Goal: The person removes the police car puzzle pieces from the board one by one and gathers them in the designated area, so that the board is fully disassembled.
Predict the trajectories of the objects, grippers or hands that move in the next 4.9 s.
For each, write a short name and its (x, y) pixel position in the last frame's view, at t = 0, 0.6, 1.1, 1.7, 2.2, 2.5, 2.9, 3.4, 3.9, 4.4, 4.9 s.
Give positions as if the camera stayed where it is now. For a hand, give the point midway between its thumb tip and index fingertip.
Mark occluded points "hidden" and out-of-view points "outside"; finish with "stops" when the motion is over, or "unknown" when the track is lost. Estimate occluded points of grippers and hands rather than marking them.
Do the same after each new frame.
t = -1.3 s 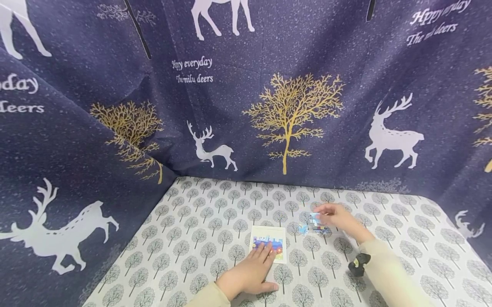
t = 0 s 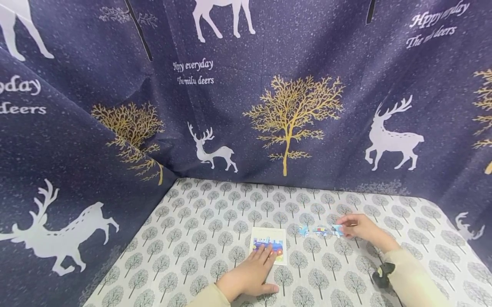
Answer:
right hand: (339, 229) (339, 230) (339, 231) (338, 228) (317, 222) (295, 224) (264, 232) (259, 238) (257, 240) (258, 244) (259, 244)

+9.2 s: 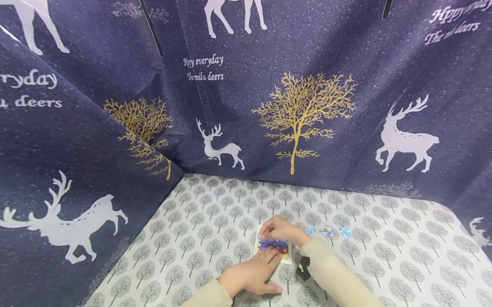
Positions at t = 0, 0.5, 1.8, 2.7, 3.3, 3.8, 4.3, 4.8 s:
dark blue and yellow puzzle piece: (264, 242) (264, 241) (265, 241) (269, 233) (281, 227) (295, 227) (306, 232) (313, 243)
right hand: (260, 239) (261, 238) (260, 237) (264, 230) (277, 223) (295, 224) (307, 232) (314, 243)

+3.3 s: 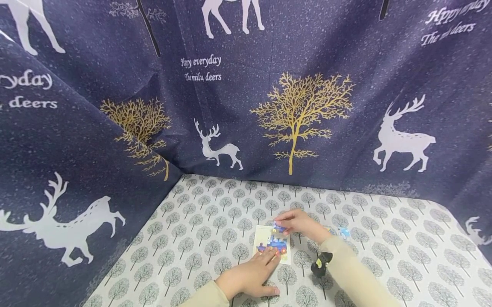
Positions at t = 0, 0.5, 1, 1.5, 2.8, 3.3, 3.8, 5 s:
dark blue and yellow puzzle piece: (279, 228) (294, 227) (304, 232) (311, 243) stops
right hand: (275, 224) (293, 224) (306, 232) (313, 243) (312, 244) (287, 234) (271, 239) (273, 242)

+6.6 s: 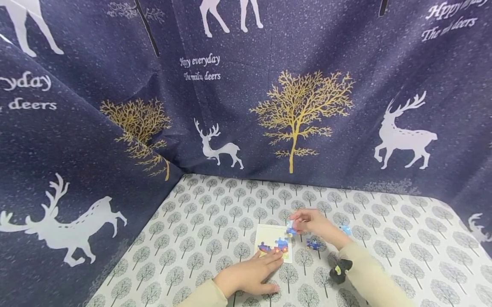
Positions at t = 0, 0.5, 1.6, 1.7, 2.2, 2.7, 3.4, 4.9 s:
blue and white puzzle piece: (292, 229) (311, 229) (330, 245) stops
right hand: (292, 224) (312, 227) (332, 244) (332, 244) (333, 245) (332, 243) (297, 233) (283, 241)

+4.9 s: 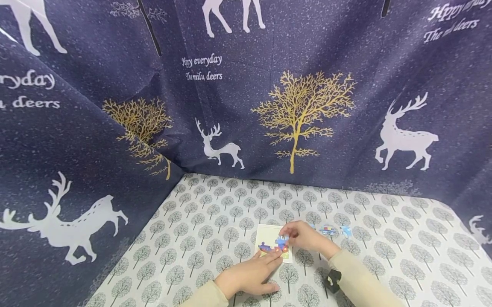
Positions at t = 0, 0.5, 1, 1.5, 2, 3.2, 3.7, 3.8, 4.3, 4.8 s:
bright blue edge puzzle piece: (282, 241) (281, 242) (282, 241) (285, 236) (301, 231) (349, 242) (351, 247) stops
right hand: (284, 241) (284, 239) (283, 238) (286, 232) (301, 228) (352, 239) (354, 245) stops

